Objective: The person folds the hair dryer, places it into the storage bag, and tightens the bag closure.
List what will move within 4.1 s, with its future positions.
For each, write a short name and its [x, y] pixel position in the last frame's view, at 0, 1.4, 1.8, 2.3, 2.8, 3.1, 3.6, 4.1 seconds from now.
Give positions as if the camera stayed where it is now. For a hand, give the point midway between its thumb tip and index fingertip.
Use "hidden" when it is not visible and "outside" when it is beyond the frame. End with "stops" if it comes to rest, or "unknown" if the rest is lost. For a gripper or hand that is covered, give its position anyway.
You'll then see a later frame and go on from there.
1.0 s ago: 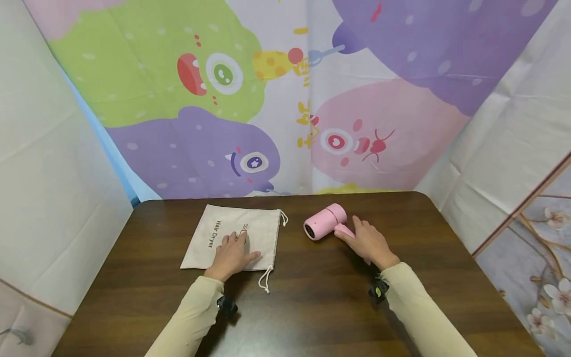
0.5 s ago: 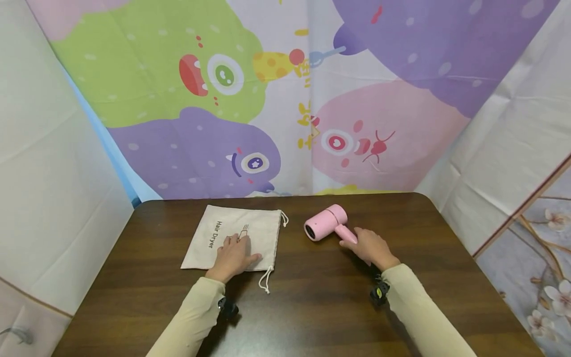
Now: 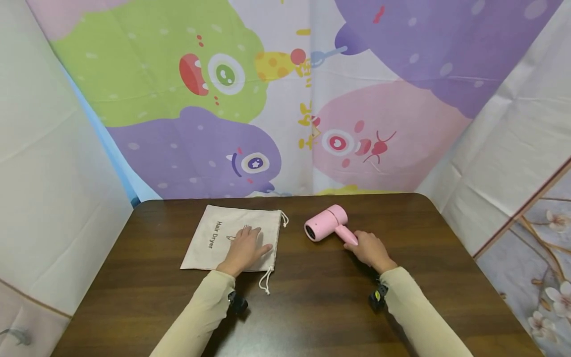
pink folding hair dryer: [331, 223] [330, 223] [330, 222] [325, 215] [318, 206] [315, 204] [308, 213] [306, 218]
left hand: [264, 234] [311, 219] [311, 220] [306, 215] [300, 208] [299, 204] [297, 208] [297, 213]
right hand: [343, 237] [342, 237] [342, 236] [339, 230] [337, 219] [335, 218] [329, 222] [330, 225]

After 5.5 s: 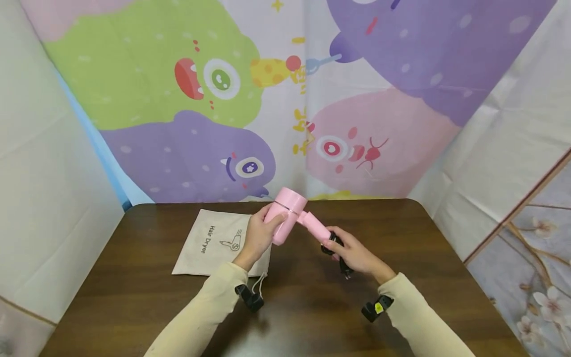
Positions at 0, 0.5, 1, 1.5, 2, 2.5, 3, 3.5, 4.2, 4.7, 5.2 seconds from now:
left hand: [279, 207] [281, 202] [286, 204] [282, 207] [284, 220] [289, 215] [279, 208] [282, 220] [286, 220] [286, 217] [290, 217]
right hand: [317, 235] [311, 224] [317, 226] [316, 226] [317, 235] [311, 226] [315, 227] [314, 234] stops

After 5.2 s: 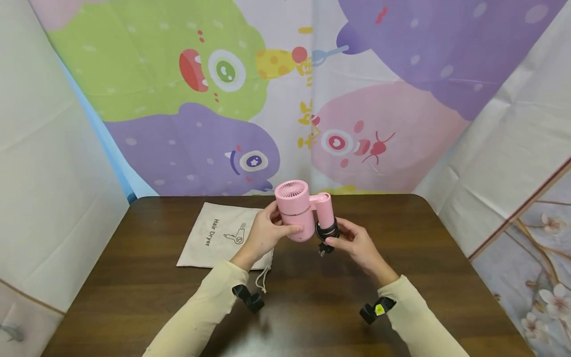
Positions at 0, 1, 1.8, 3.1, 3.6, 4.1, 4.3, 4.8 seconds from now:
left hand: [294, 212] [285, 210] [283, 210] [285, 217] stops

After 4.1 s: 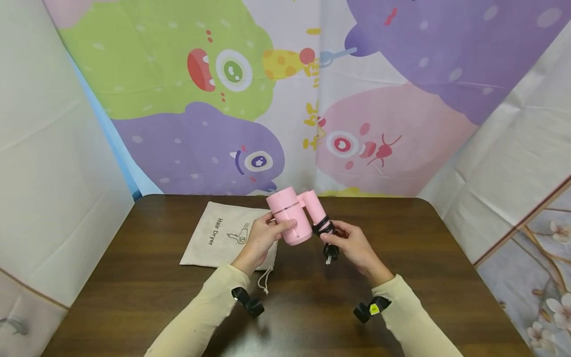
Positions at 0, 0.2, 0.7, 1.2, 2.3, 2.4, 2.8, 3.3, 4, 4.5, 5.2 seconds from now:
pink folding hair dryer: [297, 216] [297, 216] [299, 217] [298, 218] [318, 213] [320, 213] [326, 213] [329, 212] [333, 213] [332, 210] [329, 190]
beige drawstring storage bag: [232, 235] [232, 235] [232, 235] [232, 235] [232, 235] [232, 235] [232, 235] [233, 236] [233, 234] [251, 222] [263, 202]
left hand: [287, 215] [288, 215] [288, 215] [290, 217] [272, 229] [272, 231] [273, 240] [269, 238] [261, 217] [257, 195] [265, 166]
right hand: [318, 229] [318, 228] [319, 228] [320, 225] [335, 221] [337, 221] [343, 220] [345, 220] [350, 219] [350, 216] [351, 200]

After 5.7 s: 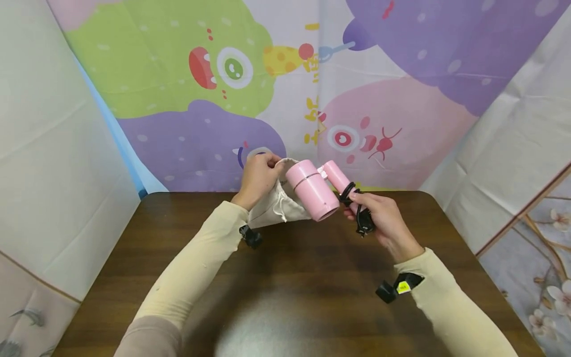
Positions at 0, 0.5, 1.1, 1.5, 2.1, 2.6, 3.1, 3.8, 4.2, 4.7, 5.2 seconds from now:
pink folding hair dryer: [321, 189] [313, 201] [302, 216] [301, 216] [314, 211] [313, 213] [315, 213] [307, 233] [305, 224] [295, 216] [293, 208]
beige drawstring storage bag: [275, 200] [276, 203] [273, 209] [274, 210] [291, 217] [288, 219] [287, 216] [287, 223] [297, 225] [303, 228] [311, 228]
left hand: [280, 163] [287, 164] [294, 171] [296, 175] [309, 182] [298, 176] [294, 166] [294, 172] [287, 180] [284, 191] [274, 203]
right hand: [344, 195] [333, 204] [319, 215] [316, 213] [314, 208] [304, 208] [320, 207] [312, 211] [319, 197] [321, 193] [324, 190]

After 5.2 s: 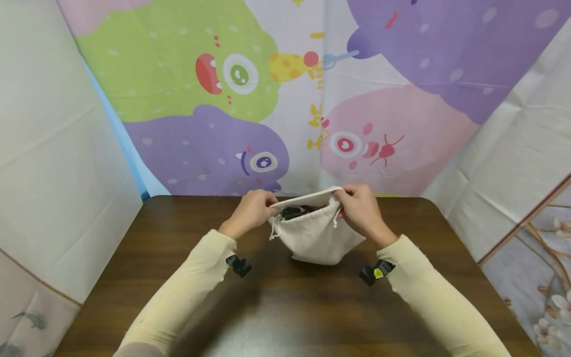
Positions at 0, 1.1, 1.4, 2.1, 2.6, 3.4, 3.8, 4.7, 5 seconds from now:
beige drawstring storage bag: [314, 232] [307, 233] [308, 229] [299, 239] [299, 240] [301, 236] [311, 230] [299, 200] [303, 216]
left hand: [277, 207] [268, 202] [270, 199] [260, 208] [242, 207] [206, 187] [205, 182] [206, 149] [207, 175]
right hand: [328, 195] [337, 200] [337, 199] [343, 208] [360, 197] [398, 190] [411, 186] [388, 145] [391, 169]

